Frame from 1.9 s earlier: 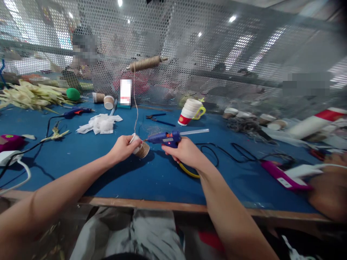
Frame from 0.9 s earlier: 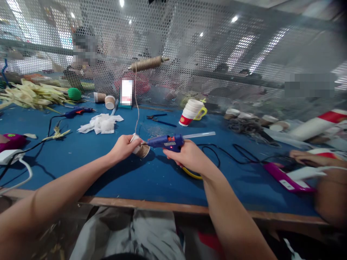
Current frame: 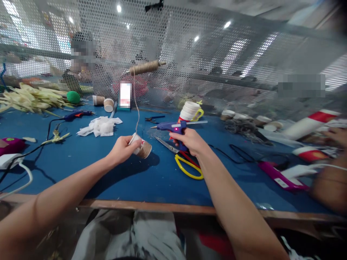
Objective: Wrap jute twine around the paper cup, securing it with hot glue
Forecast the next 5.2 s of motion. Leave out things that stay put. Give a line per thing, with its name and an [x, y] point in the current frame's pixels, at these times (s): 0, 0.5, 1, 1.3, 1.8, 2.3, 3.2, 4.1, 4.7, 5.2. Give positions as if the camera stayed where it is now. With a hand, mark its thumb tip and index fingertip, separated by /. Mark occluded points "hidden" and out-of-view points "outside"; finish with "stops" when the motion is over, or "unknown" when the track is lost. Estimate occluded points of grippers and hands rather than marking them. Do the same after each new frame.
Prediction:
twine-wrapped paper cup: [142, 147] [147, 151] [148, 153] [147, 152] [149, 153] [148, 151] [150, 151] [149, 151] [144, 145] [145, 142]
blue hot glue gun: [175, 129] [172, 134] hidden hidden hidden [176, 135] stops
jute twine strand: [139, 116] [139, 116] [149, 112] [153, 110] [149, 112] [150, 110] [146, 114] [144, 113] [140, 112] [140, 112]
left hand: [143, 140]/[141, 148] [147, 149]/[146, 155] [148, 147]/[148, 155] [148, 143]/[149, 150] [149, 147]/[149, 153] [147, 144]/[149, 151] [146, 147]/[149, 152] [146, 146]/[148, 152] [144, 137]/[146, 143] [144, 144]/[147, 139]
right hand: [169, 134]/[172, 137] [167, 132]/[171, 136] [152, 130]/[152, 133] [159, 129]/[158, 132] [154, 132]/[154, 135] [157, 129]/[157, 133] [150, 136]/[150, 141] [147, 138]/[150, 144] [153, 130]/[149, 138] [153, 141]/[149, 135]

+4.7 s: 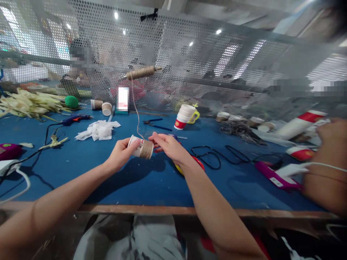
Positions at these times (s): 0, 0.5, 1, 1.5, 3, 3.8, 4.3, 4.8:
blue hot glue gun: [172, 136] [172, 136] [172, 136] [168, 139] [162, 145] [160, 150] stops
left hand: [142, 140]/[144, 146] [142, 147]/[144, 142] [141, 140]/[142, 148] [141, 144]/[139, 149] [136, 143]/[135, 150] stops
right hand: [151, 134]/[147, 141] [150, 144]/[147, 139] [145, 159]/[142, 144] [171, 135]/[173, 138] [157, 153]/[163, 160] [159, 157]/[165, 164] stops

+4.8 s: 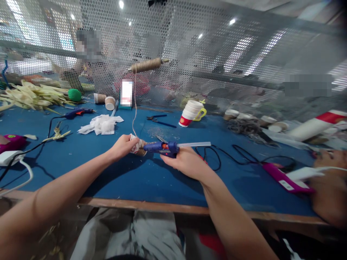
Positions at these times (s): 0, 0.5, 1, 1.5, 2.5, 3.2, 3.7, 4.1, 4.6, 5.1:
blue hot glue gun: [164, 147] [168, 144] [169, 143] [170, 142] [168, 145] [168, 144] [167, 140] [166, 145] stops

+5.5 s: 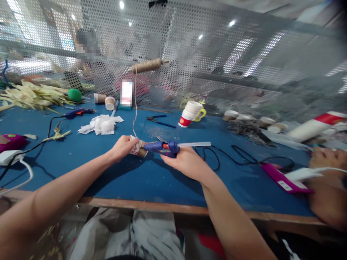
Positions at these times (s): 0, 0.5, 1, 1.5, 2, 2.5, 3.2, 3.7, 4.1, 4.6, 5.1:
twine-wrapped paper cup: [139, 147] [143, 145] [144, 146] [146, 149] [148, 153] [150, 153] [150, 152] [150, 152] [149, 150] [146, 147] [147, 150]
blue hot glue gun: [165, 147] [178, 124] [171, 133] hidden hidden hidden [177, 133] stops
jute twine strand: [136, 114] [136, 114] [136, 114] [148, 103] [153, 107] [151, 107] [149, 107] [149, 107] [146, 107] [144, 107] [144, 106]
left hand: [140, 140]/[140, 146] [142, 139]/[141, 147] [143, 141]/[142, 151] [147, 142]/[146, 149] [149, 145]/[148, 152] [151, 148]/[149, 155] [148, 149]/[145, 158] [147, 151]/[142, 160] [147, 152]/[145, 159] [148, 146]/[150, 145] [151, 153]/[149, 154]
right hand: [163, 155]/[170, 162] [174, 130]/[176, 132] [167, 131]/[171, 134] [150, 131]/[151, 133] [157, 135]/[158, 136] [154, 135]/[156, 137] [152, 138]/[153, 140] [151, 140]/[152, 142] [155, 134]/[152, 140] [151, 145]/[149, 139] [143, 103]/[146, 111]

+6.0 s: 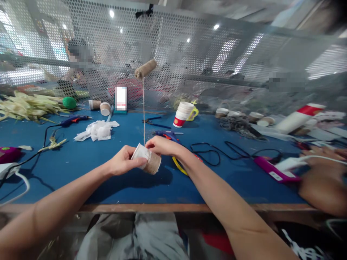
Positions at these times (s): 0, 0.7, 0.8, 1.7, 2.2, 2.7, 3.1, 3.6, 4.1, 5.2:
twine-wrapped paper cup: [147, 159] [146, 157] [145, 156] [141, 153] [140, 153] [137, 150] stops
blue hot glue gun: [168, 135] [168, 135] [167, 135] [167, 135] [170, 123] [167, 141] [163, 144] [163, 146] [164, 145] [162, 148]
jute twine strand: [144, 113] [135, 115] stops
jute twine spool: [146, 69] [139, 71] stops
left hand: [148, 161]/[145, 165] [148, 158]/[144, 163] [147, 157]/[144, 161] [141, 147]/[138, 157] [142, 148]/[135, 158] [137, 144]/[135, 152] stops
right hand: [151, 154]/[146, 156] [150, 139]/[148, 135] [150, 136]/[149, 137] [166, 132]/[166, 133] [170, 134]/[170, 132] [160, 150]/[165, 154] [158, 153]/[165, 158] [159, 154]/[167, 160] [160, 153]/[164, 158] [161, 154]/[166, 160]

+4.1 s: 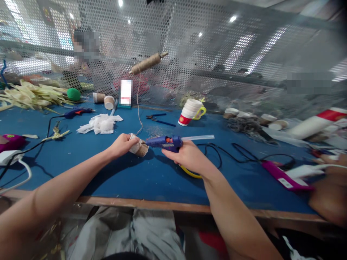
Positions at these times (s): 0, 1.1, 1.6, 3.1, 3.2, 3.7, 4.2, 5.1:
blue hot glue gun: [169, 142] [166, 144] [167, 145] [169, 143] [168, 144] [170, 141] [174, 137] [172, 140]

